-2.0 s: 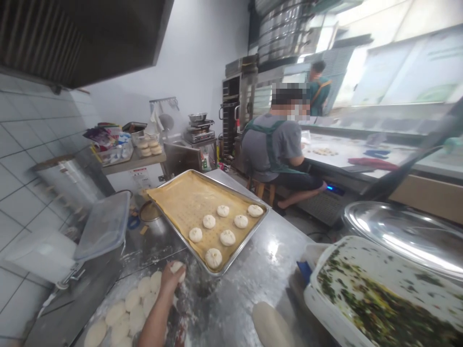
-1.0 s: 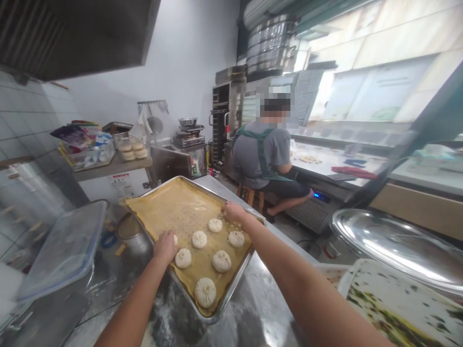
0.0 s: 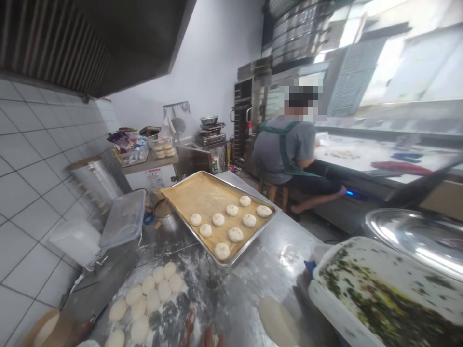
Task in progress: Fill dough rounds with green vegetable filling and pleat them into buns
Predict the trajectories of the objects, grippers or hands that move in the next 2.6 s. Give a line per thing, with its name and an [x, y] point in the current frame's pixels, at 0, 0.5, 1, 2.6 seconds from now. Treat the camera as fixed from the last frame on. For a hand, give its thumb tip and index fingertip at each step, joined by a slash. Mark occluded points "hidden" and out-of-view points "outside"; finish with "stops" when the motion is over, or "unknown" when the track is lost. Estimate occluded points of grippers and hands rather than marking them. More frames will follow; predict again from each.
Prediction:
pleated white bun: hidden hidden [232, 233] [219, 195]

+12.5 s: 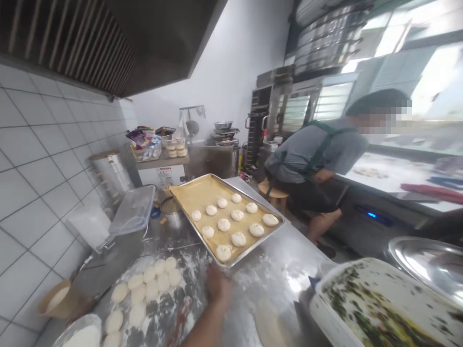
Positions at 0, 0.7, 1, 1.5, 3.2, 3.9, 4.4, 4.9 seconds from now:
pleated white bun: hidden [215, 194] [204, 193] [202, 198] stops
pleated white bun: hidden hidden [191, 195] [193, 202] [188, 208] stops
flat dough wrapper: [269, 325] hidden hidden hidden [270, 332] outside outside outside

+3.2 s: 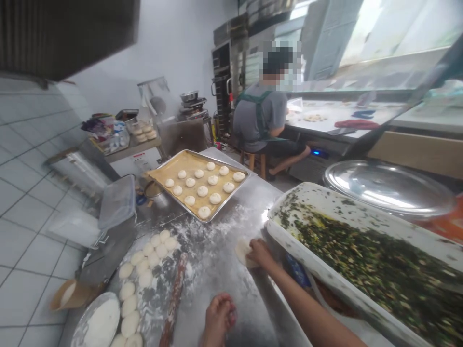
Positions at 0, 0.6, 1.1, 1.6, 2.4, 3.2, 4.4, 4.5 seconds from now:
flat dough wrapper: [245, 253] [241, 323] [256, 327] [273, 330] [317, 331] [408, 292] [385, 279] [393, 282]
metal filling spatula: hidden hidden outside outside [456, 299] [453, 296] [444, 313] [458, 307]
left hand: [227, 300]/[228, 296] [212, 331]/[219, 332] unknown
right hand: [250, 255]/[251, 249] [240, 308]/[240, 306] unknown

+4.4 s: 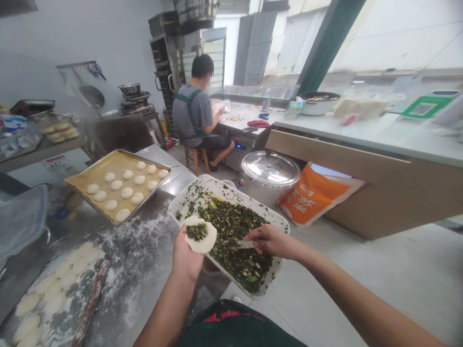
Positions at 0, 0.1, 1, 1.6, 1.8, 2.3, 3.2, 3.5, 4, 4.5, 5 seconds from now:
flat dough wrapper: [200, 234] [203, 235] [218, 236] [203, 233] [200, 234] [209, 234] [222, 243] [219, 239] [228, 249] [235, 260] [232, 250]
metal filling spatula: [246, 244] [250, 238] [234, 238] [242, 244] [241, 253] [246, 237] [231, 247] [230, 236] [256, 242] hidden hidden
left hand: [188, 223]/[194, 216] [192, 223]/[199, 217] [207, 222]/[215, 217] [193, 220]/[200, 215] [192, 221]/[198, 216] [199, 220]/[207, 217] [210, 226]/[216, 220] [207, 225]/[214, 219] [222, 230]/[232, 230] [236, 245]/[237, 239] [236, 238]/[237, 232]
right hand: [258, 244]/[245, 245] [261, 240]/[248, 239] [261, 249]/[241, 238] [259, 246]/[247, 245] [254, 252]/[243, 253] [260, 241]/[249, 238] [253, 258]/[245, 262] [260, 253]/[244, 245] [264, 242]/[258, 244] [235, 237]/[236, 238] [234, 234]/[233, 230]

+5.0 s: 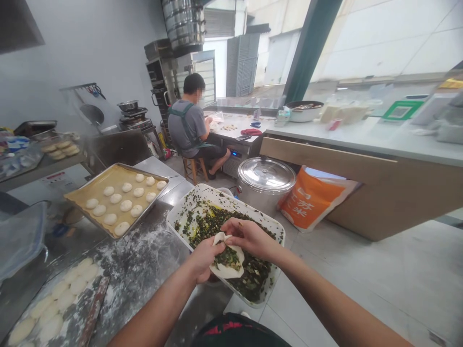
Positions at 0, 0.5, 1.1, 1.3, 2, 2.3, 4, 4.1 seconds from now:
flat dough wrapper: [227, 256] [225, 252] [229, 263] [229, 263] [223, 250] [226, 251] [194, 239] [193, 239]
left hand: [230, 244]/[231, 239] [225, 239]/[231, 236] [233, 258]/[234, 251] [234, 262]/[234, 255] [230, 251]/[230, 241] [229, 259]/[235, 247] [193, 238]/[192, 228] [192, 238]/[190, 228]
right hand: [228, 240]/[227, 237] [229, 232]/[231, 235] [232, 247]/[230, 246] [231, 249]/[226, 244] [233, 245]/[227, 238] [232, 245]/[228, 239] [258, 241]/[256, 247] unknown

